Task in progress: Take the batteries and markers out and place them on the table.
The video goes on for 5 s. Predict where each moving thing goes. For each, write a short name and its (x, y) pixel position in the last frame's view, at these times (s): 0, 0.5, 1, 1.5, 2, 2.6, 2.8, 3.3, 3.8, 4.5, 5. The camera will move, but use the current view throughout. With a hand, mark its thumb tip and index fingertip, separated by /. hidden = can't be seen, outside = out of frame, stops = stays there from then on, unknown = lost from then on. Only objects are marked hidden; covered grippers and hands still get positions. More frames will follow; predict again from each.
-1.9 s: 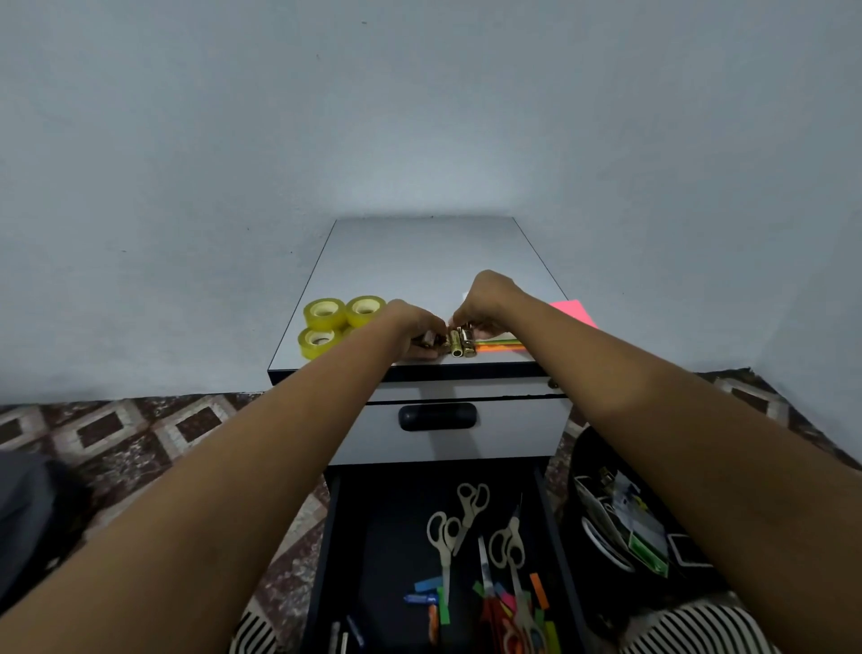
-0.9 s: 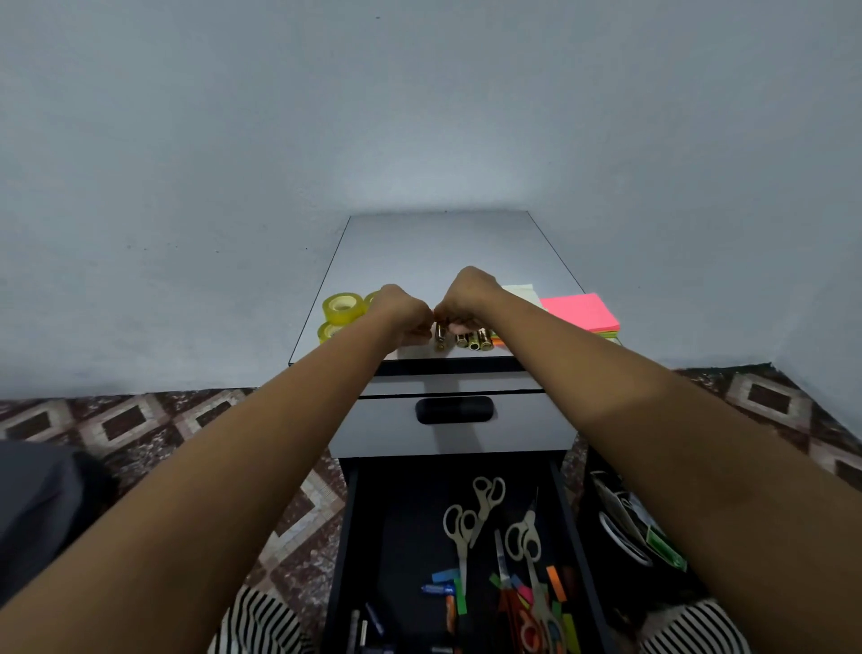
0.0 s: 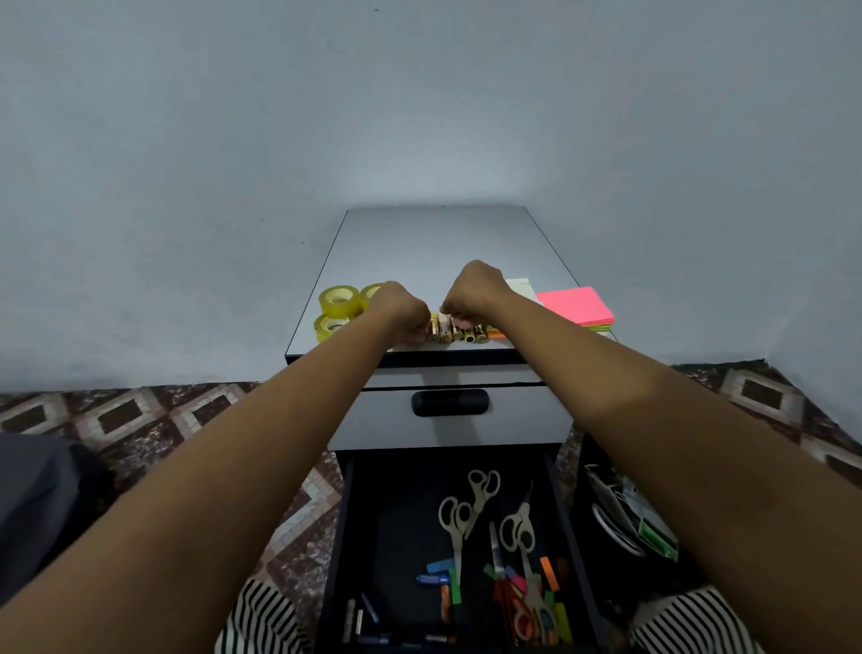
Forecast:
bunch of blue and orange batteries: (439, 591) (439, 591) (439, 591) (439, 591) (439, 591) (439, 591) (439, 591) (405, 585) (399, 614) (398, 606) (405, 579)
bunch of blue and silver batteries: hidden hidden hidden hidden hidden hidden hidden (427, 603) (427, 628) (426, 633) (432, 606)
left hand: (421, 327)/(421, 323) (419, 342)/(424, 345) (409, 578)/(409, 577) (393, 638)/(385, 637) (395, 635)/(389, 625) (394, 641)/(377, 634) (386, 639)/(376, 634) (404, 594)/(404, 584) (392, 620)/(398, 616) (393, 615)/(389, 611) (411, 590)/(396, 598)
right hand: (445, 308)/(455, 307) (457, 347)/(458, 350) (443, 581)/(446, 589) (443, 634)/(441, 630) (431, 633)/(424, 641) (423, 644)/(423, 645) (423, 645)/(421, 644) (434, 597)/(434, 602) (431, 639)/(434, 630) (441, 632)/(439, 635) (438, 605)/(443, 611)

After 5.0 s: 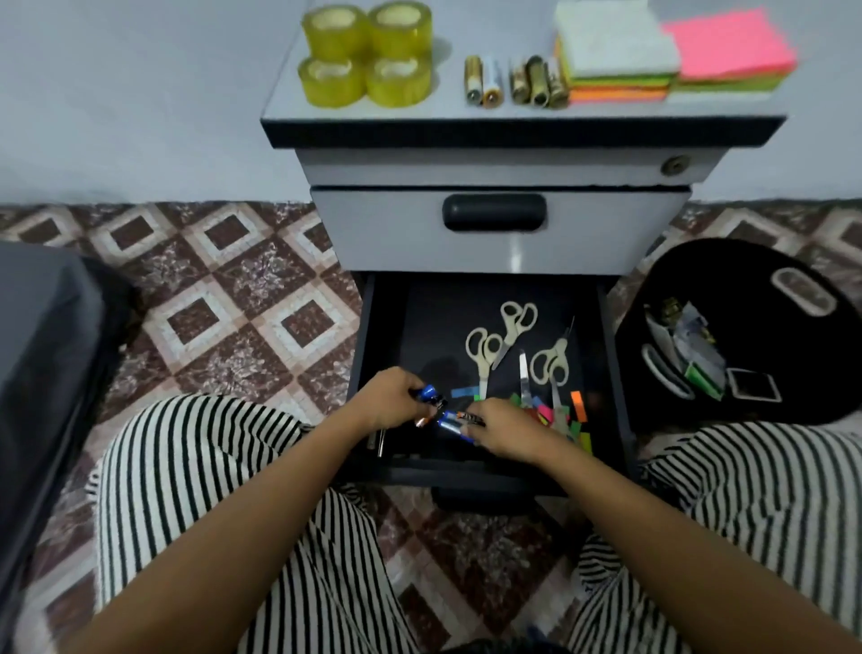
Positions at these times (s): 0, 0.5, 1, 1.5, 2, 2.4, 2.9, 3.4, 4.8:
bunch of blue and orange batteries: (428, 403) (467, 263) outside outside outside (533, 0) (525, 8) (515, 11) (515, 11)
bunch of blue and silver batteries: (455, 425) (518, 275) outside outside (556, 9) (557, 12) outside outside hidden
left hand: (434, 411)/(418, 416) (483, 269)/(478, 270) outside outside/(521, 6) (544, 21)/(525, 22) (509, 10)/(513, 10) (483, 15)/(491, 26) outside/(471, 5) outside/(507, 1)
right hand: (461, 424)/(465, 429) (517, 282)/(509, 296) outside outside (550, 19)/(569, 10) (554, 11)/(568, 11) outside outside/(497, 20) (568, 29)/(572, 67)

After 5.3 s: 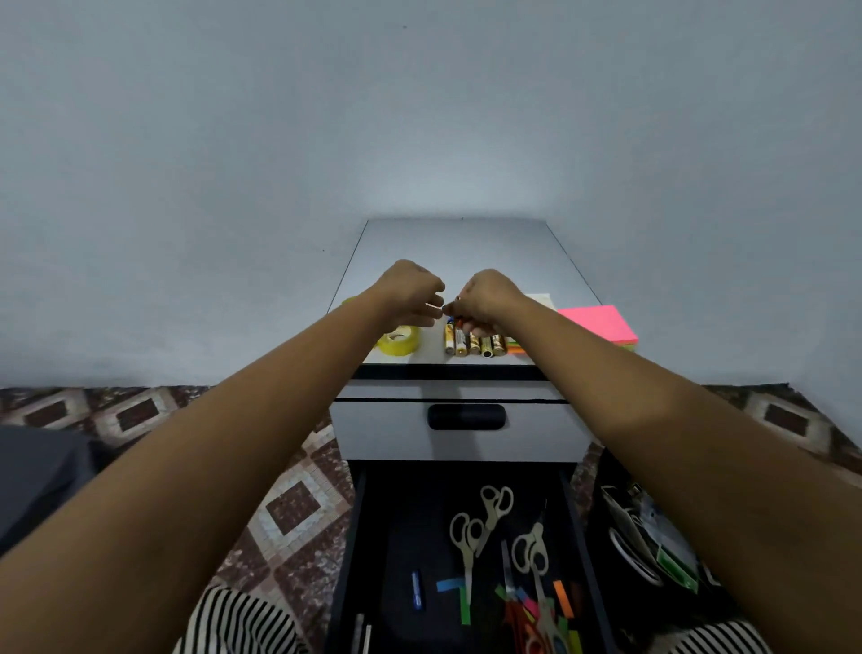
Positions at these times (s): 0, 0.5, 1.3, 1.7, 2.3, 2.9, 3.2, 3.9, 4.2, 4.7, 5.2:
blue battery: (416, 589) (416, 589) (416, 589) (416, 589) (415, 581) (436, 621) outside outside (435, 630) (413, 653) (424, 650)
gold and black battery: hidden hidden hidden hidden hidden hidden hidden (409, 652) (410, 614) (406, 614) (416, 622)
slim white battery: hidden hidden (364, 640) (364, 640) hidden hidden hidden hidden (386, 651) (381, 651) (391, 635)
left hand: (438, 287)/(439, 293) (417, 286)/(420, 290) (433, 357)/(444, 374) (418, 537)/(424, 549) (388, 612)/(383, 601) (402, 637)/(401, 637) (403, 647)/(396, 625) (400, 641)/(392, 648) (394, 616)/(390, 619) (390, 621)/(385, 624) (404, 615)/(402, 613)
right hand: (445, 310)/(457, 316) (426, 330)/(442, 317) (443, 373)/(447, 373) (428, 555)/(434, 552) (414, 591)/(426, 607) (437, 618)/(458, 632) outside outside (442, 629)/(439, 632) (421, 651)/(419, 653) outside

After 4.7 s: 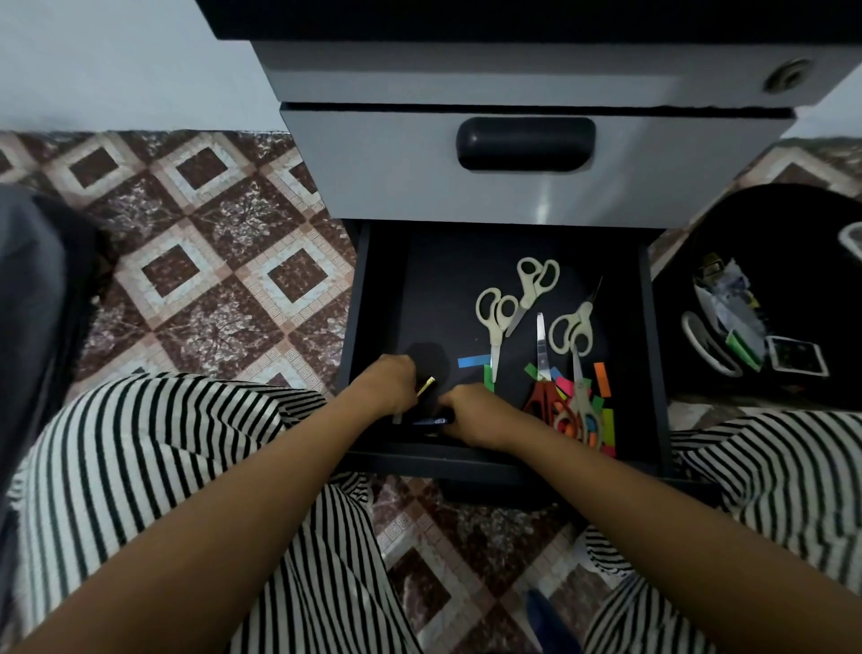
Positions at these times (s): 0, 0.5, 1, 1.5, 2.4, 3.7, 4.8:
blue battery: (431, 422) (444, 421) (456, 388) (525, 274) outside outside outside
gold and black battery: (424, 387) (434, 395) (442, 361) (473, 276) outside outside outside
slim white battery: (397, 418) (408, 406) (419, 394) (446, 324) outside outside outside
left hand: (407, 393)/(402, 394) (422, 389)/(419, 386) (433, 367)/(432, 359) (469, 298)/(459, 287) outside outside outside
right hand: (439, 422)/(438, 422) (439, 427)/(441, 430) (457, 400)/(459, 405) (517, 290)/(512, 281) outside outside outside

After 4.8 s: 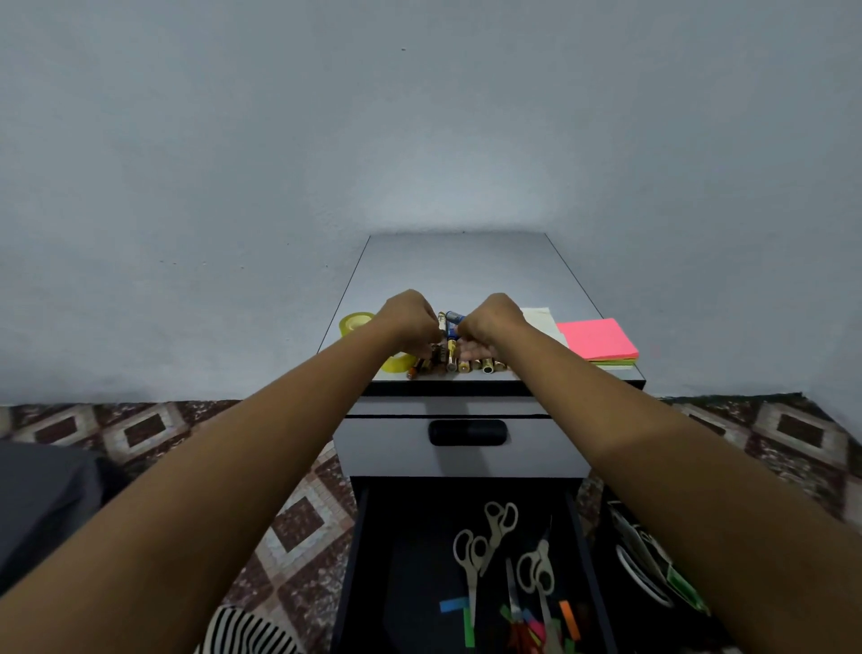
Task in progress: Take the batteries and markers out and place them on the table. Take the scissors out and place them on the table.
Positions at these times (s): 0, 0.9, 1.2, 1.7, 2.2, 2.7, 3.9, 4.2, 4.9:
blue battery: (457, 318) (464, 330) (469, 333) (453, 335) (455, 344) (450, 327) (443, 325) stops
left hand: (436, 334)/(439, 334) (441, 381)/(441, 362) (438, 366)/(438, 354) (431, 372)/(430, 359) (430, 366)/(436, 346) (435, 364)/(436, 344) (438, 352)/(440, 339) (456, 351)/(459, 337) (446, 590)/(452, 580)
right hand: (454, 329)/(465, 339) (466, 336)/(458, 324) (468, 333)/(465, 326) (456, 338)/(450, 326) (464, 344)/(454, 334) (461, 342)/(451, 334) (476, 318)/(464, 313) (476, 346)/(470, 340) (538, 595)/(539, 598)

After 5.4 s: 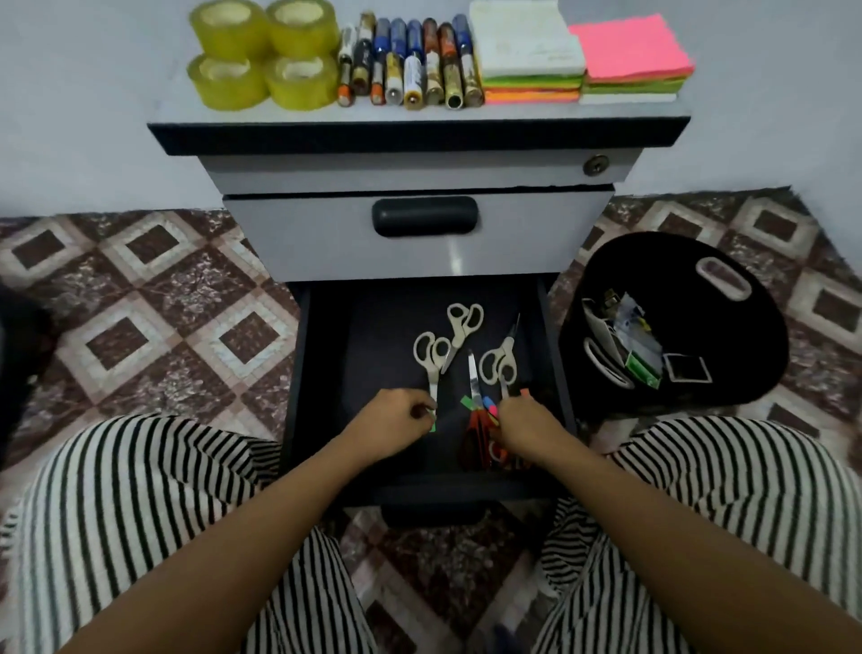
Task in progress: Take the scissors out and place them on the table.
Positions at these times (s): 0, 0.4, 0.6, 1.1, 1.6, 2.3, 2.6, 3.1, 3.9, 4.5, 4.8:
red-handled scissors: (478, 409) (472, 402) (453, 387) (424, 385) (407, 381) (422, 396) (414, 346) outside outside outside outside
slim orange-tipped battery: hidden hidden hidden hidden hidden (463, 399) (477, 342) (450, 33) hidden hidden hidden
left hand: (431, 413)/(436, 405) (433, 408)/(436, 401) (446, 396)/(444, 403) (431, 407)/(437, 401) (414, 405)/(418, 395) (425, 426)/(433, 416) (418, 384)/(430, 373) (376, 23)/outside outside outside outside
right hand: (499, 421)/(504, 423) (496, 415)/(497, 426) (465, 406)/(473, 416) (452, 406)/(453, 416) (489, 438)/(467, 434) (455, 395)/(458, 395) (475, 335)/(474, 333) (442, 17)/(451, 9) outside outside outside

